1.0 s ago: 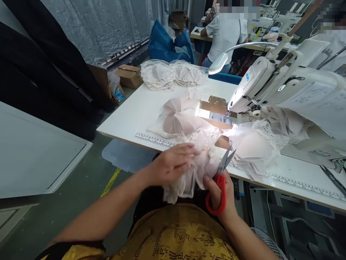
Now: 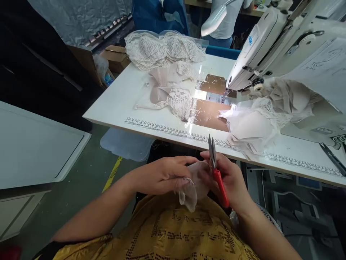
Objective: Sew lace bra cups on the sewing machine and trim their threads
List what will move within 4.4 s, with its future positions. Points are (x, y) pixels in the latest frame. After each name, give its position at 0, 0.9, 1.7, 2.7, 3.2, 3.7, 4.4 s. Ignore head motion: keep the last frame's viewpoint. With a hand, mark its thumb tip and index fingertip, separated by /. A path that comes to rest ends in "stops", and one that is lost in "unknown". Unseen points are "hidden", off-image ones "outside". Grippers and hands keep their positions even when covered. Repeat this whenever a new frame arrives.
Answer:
red-handled scissors: (217, 175) (209, 177) (201, 183) (200, 185) (204, 181) (208, 181) (212, 180)
pair of pale pink lace bra cups: (192, 184) (170, 176) (168, 184) (170, 185) (172, 191) outside (262, 121)
left hand: (191, 182)/(193, 193) (179, 162)/(183, 166) (177, 171)/(185, 173) (179, 174)/(187, 176) (173, 220)/(189, 191) outside (277, 147)/(281, 121)
right hand: (201, 173)/(198, 158) (198, 180)/(195, 163) (190, 189)/(186, 171) (190, 185)/(192, 184) (197, 182)/(200, 181) unknown

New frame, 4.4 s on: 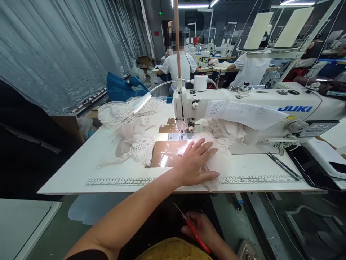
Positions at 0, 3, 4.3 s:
red-handled scissors: (193, 229) hidden (164, 231)
pale pink lace bra cup: hidden (122, 134) (122, 245)
left hand: (220, 177)/(218, 151) (124, 113)/(129, 119) (131, 215)/(136, 223)

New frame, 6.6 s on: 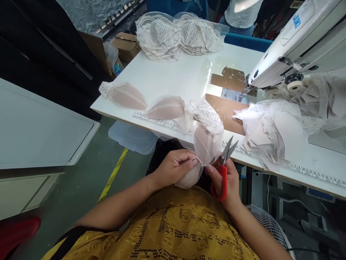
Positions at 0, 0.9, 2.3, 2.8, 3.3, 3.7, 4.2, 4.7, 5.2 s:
red-handled scissors: (223, 172) (236, 204) (218, 191) (217, 192) (215, 195) (216, 189) (208, 185) (201, 183) (217, 183)
pale pink lace bra cup: (189, 173) (200, 194) (185, 185) (185, 186) (185, 191) (162, 184) (169, 75) (174, 69) (174, 69)
pale pink lace bra cup: (208, 135) (219, 183) hidden hidden hidden hidden hidden hidden hidden
pale pink lace bra cup: (169, 110) (169, 110) (169, 110) (169, 110) (169, 110) (169, 110) (169, 110) (169, 110) (193, 123)
pale pink lace bra cup: (124, 95) (124, 95) (124, 95) (124, 95) (124, 95) (124, 95) (127, 103) (130, 111) (178, 169)
left hand: (198, 160)/(202, 165) (207, 196)/(217, 200) (195, 174)/(202, 178) (196, 175)/(202, 177) (197, 181)/(202, 185) (184, 170)/(193, 179) (184, 67)/(188, 55) (147, 107)/(141, 109) (183, 147)/(183, 148)
right hand: (207, 167)/(210, 159) (217, 199)/(206, 183) (205, 195)/(202, 176) (206, 191)/(209, 188) (204, 197)/(204, 192) (205, 188)/(204, 188) (199, 192)/(199, 187) (193, 195)/(192, 188) (205, 186)/(200, 173)

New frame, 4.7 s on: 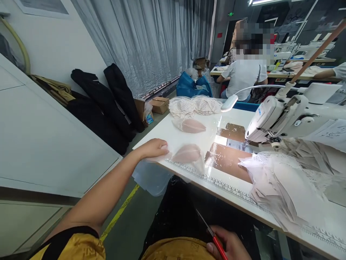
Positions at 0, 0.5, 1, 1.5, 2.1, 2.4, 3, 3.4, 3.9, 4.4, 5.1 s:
red-handled scissors: (215, 238) (232, 239) (218, 229) (213, 227) (208, 226) (208, 224) (221, 221) (236, 258) (227, 231) outside (228, 253)
pale pink lace bra cup: (188, 155) (203, 167) (199, 172) (199, 172) (199, 172) (199, 172) (199, 175) (199, 203) hidden hidden hidden
pale pink lace bra cup: (158, 153) (189, 210) (177, 211) (174, 210) (173, 211) (173, 211) (181, 204) (183, 240) (206, 227) (195, 225) (199, 229)
left hand: (171, 152)/(166, 153) (195, 188)/(195, 189) (188, 190)/(186, 199) (186, 194)/(189, 199) (187, 198)/(185, 206) (187, 198)/(187, 206) (191, 195)/(195, 198) (189, 242)/(199, 250) (209, 231)/(209, 242) (198, 214)/(205, 218) (201, 222)/(210, 225)
right hand: (205, 251)/(205, 244) (217, 238)/(212, 223) (203, 228)/(205, 227) (199, 225)/(197, 209) (194, 225)/(195, 211) (195, 221)/(195, 212) (203, 215)/(204, 204) (216, 240)/(208, 233) (211, 220)/(208, 205) (225, 259)/(220, 237) (213, 251)/(210, 224)

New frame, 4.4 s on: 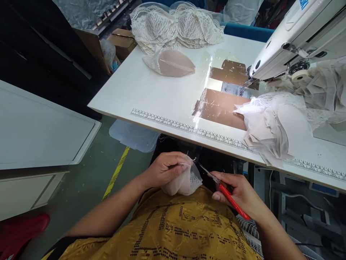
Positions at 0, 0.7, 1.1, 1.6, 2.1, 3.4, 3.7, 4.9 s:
red-handled scissors: (225, 192) (213, 188) (213, 187) (212, 182) hidden outside outside hidden
pale pink lace bra cup: (183, 181) (186, 184) (186, 184) (190, 186) hidden hidden hidden hidden
stack of pale pink lace bra cups: (275, 127) (275, 127) (275, 127) (275, 127) (275, 127) (293, 119) (291, 118) outside
left hand: (186, 168)/(193, 170) (190, 174)/(198, 176) (190, 174)/(198, 175) (187, 184)/(195, 169) unknown
right hand: (211, 194)/(207, 179) (200, 192)/(197, 172) (202, 186)/(202, 179) (208, 182)/(210, 177) (219, 188)/(219, 183) outside outside outside

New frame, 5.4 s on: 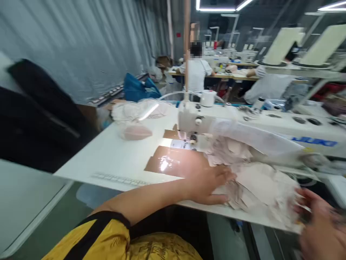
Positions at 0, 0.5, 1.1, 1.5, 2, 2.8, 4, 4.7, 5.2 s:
pale pink lace bra cup: (135, 132) (138, 134) (147, 168) (149, 166) (152, 169) (159, 177) (134, 185) (146, 182) (141, 171)
stack of pale pink lace bra cups: (262, 189) (250, 187) stops
left hand: (228, 201)/(234, 176) (136, 138)/(136, 132) (130, 157)/(143, 159) (125, 170)/(133, 174) (133, 158)/(143, 156) (147, 177)/(147, 174) unknown

